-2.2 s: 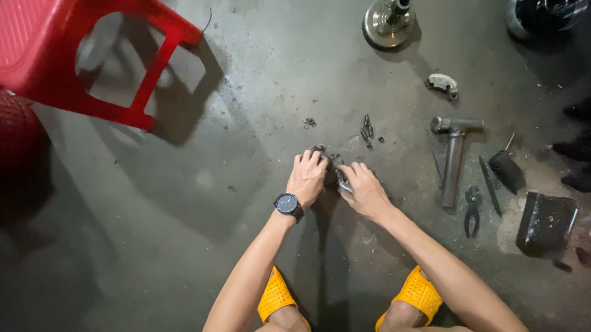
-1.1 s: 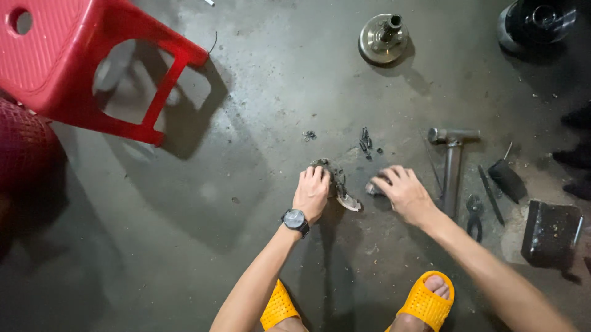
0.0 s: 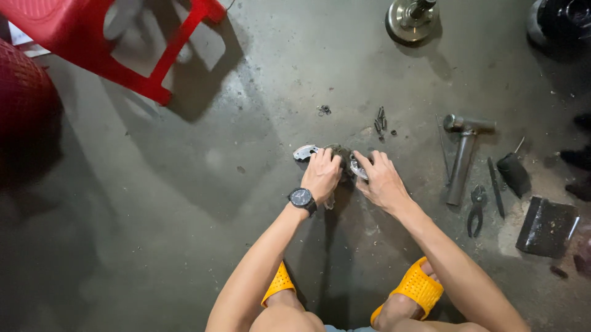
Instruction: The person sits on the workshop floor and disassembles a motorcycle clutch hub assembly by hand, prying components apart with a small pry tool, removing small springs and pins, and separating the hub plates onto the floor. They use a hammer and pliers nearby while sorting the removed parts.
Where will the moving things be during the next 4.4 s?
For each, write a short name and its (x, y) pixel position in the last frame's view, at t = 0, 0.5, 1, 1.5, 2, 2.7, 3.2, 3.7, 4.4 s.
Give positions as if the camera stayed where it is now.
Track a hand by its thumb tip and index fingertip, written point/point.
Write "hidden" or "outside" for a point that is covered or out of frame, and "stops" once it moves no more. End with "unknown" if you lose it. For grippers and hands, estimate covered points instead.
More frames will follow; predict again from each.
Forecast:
curved gray clutch shoe: (357, 167) (370, 173) (373, 168) hidden hidden (353, 149) (340, 142) stops
curved gray clutch shoe: (330, 201) (326, 204) (328, 199) (328, 202) (327, 202) (337, 200) (361, 184) stops
left hand: (339, 169)/(335, 163) (340, 172)/(340, 163) (342, 172)/(343, 159) (340, 172)/(339, 163) (338, 172)/(339, 161) (338, 165)/(346, 146) (344, 164)/(329, 135) stops
right hand: (361, 183)/(356, 151) (384, 150)/(388, 131) (373, 131)/(373, 123) (345, 151)/(343, 143) (344, 153)/(341, 145) (407, 134)/(412, 122) (377, 145)/(380, 139) (352, 152)/(354, 144) (351, 154)/(355, 142)

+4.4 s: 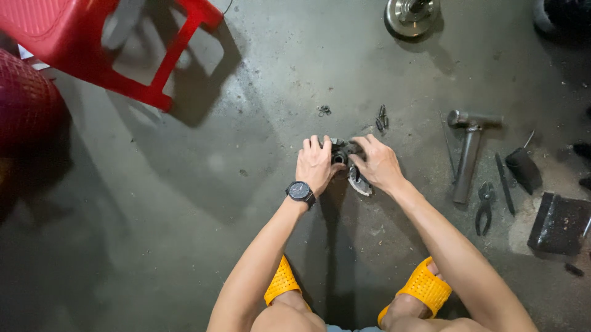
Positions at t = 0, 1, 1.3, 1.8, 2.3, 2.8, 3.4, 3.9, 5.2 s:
curved gray clutch shoe: (336, 143) (337, 142) (337, 142) (336, 142) (337, 142) (339, 160) (342, 183) stops
curved gray clutch shoe: (359, 184) (360, 185) (360, 185) (360, 186) (359, 153) (346, 146) (342, 146) stops
curved gray clutch shoe: hidden hidden hidden hidden hidden (327, 197) (366, 191) (368, 185) (366, 184)
left hand: (343, 167)/(326, 136) (344, 168)/(327, 137) (344, 167)/(326, 136) (343, 167)/(326, 136) (343, 167)/(326, 137) (344, 165)/(321, 159) (346, 195)/(333, 144) (351, 190)/(329, 143) (350, 191)/(328, 143)
right hand: (351, 156)/(354, 144) (352, 152)/(352, 147) (357, 151)/(358, 147) (353, 152)/(359, 145) (389, 156)/(397, 136) (365, 154)/(366, 132) (328, 111)/(329, 103) (359, 156)/(359, 147) (358, 158)/(362, 153)

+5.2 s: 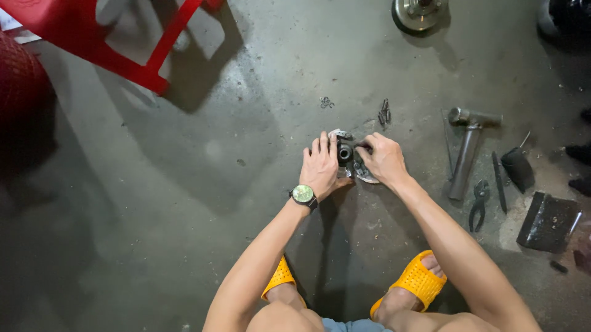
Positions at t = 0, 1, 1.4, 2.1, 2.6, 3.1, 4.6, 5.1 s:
round metal clutch hub: (344, 153) (342, 163) (348, 164) (352, 149) (352, 156) (353, 159) (361, 162) (358, 163)
curved gray clutch shoe: (345, 172) (345, 183) (345, 183) (358, 167) (353, 173) (350, 179) (357, 181) (356, 181)
curved gray clutch shoe: (340, 135) (333, 145) (344, 145) (339, 134) (349, 137) (348, 141) (356, 145) (353, 145)
curved gray clutch shoe: (367, 176) (359, 157) (365, 163) (365, 141) (366, 162) (368, 157) (377, 161) (374, 161)
left hand: (349, 183)/(330, 133) (352, 187)/(338, 136) (346, 195)/(336, 141) (362, 173)/(332, 136) (343, 180)/(345, 136) (336, 185)/(343, 140) (352, 192)/(349, 145) (354, 191)/(347, 144)
right hand: (359, 150)/(363, 145) (370, 156)/(371, 155) (366, 152)/(373, 149) (367, 129)/(374, 126) (375, 160)/(377, 159) (369, 147)/(374, 146) (380, 154)/(384, 152) (376, 153)/(386, 152)

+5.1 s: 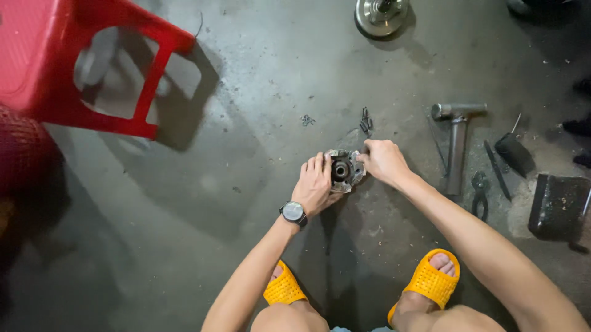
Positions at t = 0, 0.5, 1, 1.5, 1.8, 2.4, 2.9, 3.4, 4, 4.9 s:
round metal clutch hub: (340, 171) (339, 171) (339, 171) (339, 167) (339, 167) (338, 168) (338, 167) (336, 170) (352, 190) (344, 181)
curved gray clutch shoe: (357, 165) (352, 159) (353, 160) (368, 180) (358, 183) (361, 183) (366, 169) (352, 161) hidden hidden
left hand: (341, 198)/(326, 154) (346, 196)/(326, 151) (348, 196)/(327, 152) (350, 188)/(323, 149) (350, 189)/(324, 149) (349, 190)/(322, 150) (348, 188)/(322, 148) (344, 190)/(323, 151) (363, 231)/(338, 154) (349, 211)/(333, 154)
right hand: (357, 157)/(367, 154) (346, 158)/(361, 148) (347, 164)/(362, 153) (389, 161)/(397, 164) (356, 163)/(350, 153) (350, 161)/(354, 154) (369, 176)/(371, 143) (364, 157)/(366, 145) (358, 217)/(356, 159) (342, 204)/(352, 158)

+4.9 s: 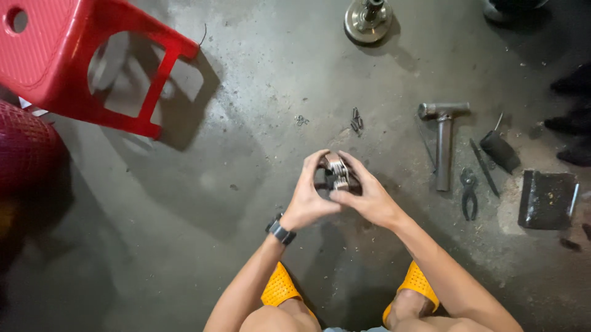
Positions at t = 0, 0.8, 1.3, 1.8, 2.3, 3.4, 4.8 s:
round metal clutch hub: (336, 174) (317, 157) stops
curved gray clutch shoe: hidden (300, 133) hidden hidden hidden hidden (273, 148)
black-handled pliers: (469, 192) (469, 192) (469, 192) (469, 192) (469, 192) (524, 179) (362, 141)
small dark coil spring: hidden (345, 134) (332, 157) (326, 160) (325, 162) (314, 154) (301, 143)
left hand: (342, 203)/(325, 149) (317, 162)/(314, 149) (328, 159)/(328, 151) (322, 161)/(325, 154) (320, 166)/(322, 159) (309, 156)/(313, 149) (293, 145)/(297, 138)
right hand: (335, 196)/(344, 153) (345, 139)/(348, 134) (337, 160)/(334, 162) (351, 188)/(350, 186) (396, 203)/(395, 198) (529, 167)/(533, 155) (358, 153)/(349, 157)

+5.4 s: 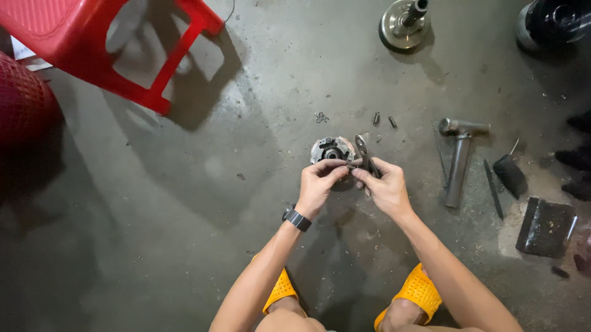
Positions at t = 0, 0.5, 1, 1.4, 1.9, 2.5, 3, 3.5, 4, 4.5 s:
black-handled pliers: (366, 158) (367, 160) (366, 163) (359, 168) (380, 150) (349, 177) (349, 176) (349, 176) (349, 177) (358, 176)
small dark coil spring: (351, 167) (350, 177) (341, 181) (343, 179) (330, 154) (332, 154) (335, 156) (337, 156) (338, 158) hidden
left hand: (343, 169)/(345, 164) (347, 184)/(345, 177) (338, 186)/(337, 179) (335, 181)/(336, 179) (323, 158)/(328, 151) (325, 157)/(329, 147) (330, 162)/(333, 153) (332, 162)/(335, 153) (332, 162)/(336, 154) (324, 157)/(328, 143)
right hand: (356, 172)/(353, 166) (355, 174)/(352, 166) (364, 173)/(361, 171) (350, 176)/(349, 171) (371, 167)/(364, 171) (347, 188)/(350, 191) (348, 187)/(357, 194) (345, 185)/(346, 195) (344, 192)/(345, 198) (354, 182)/(350, 193)

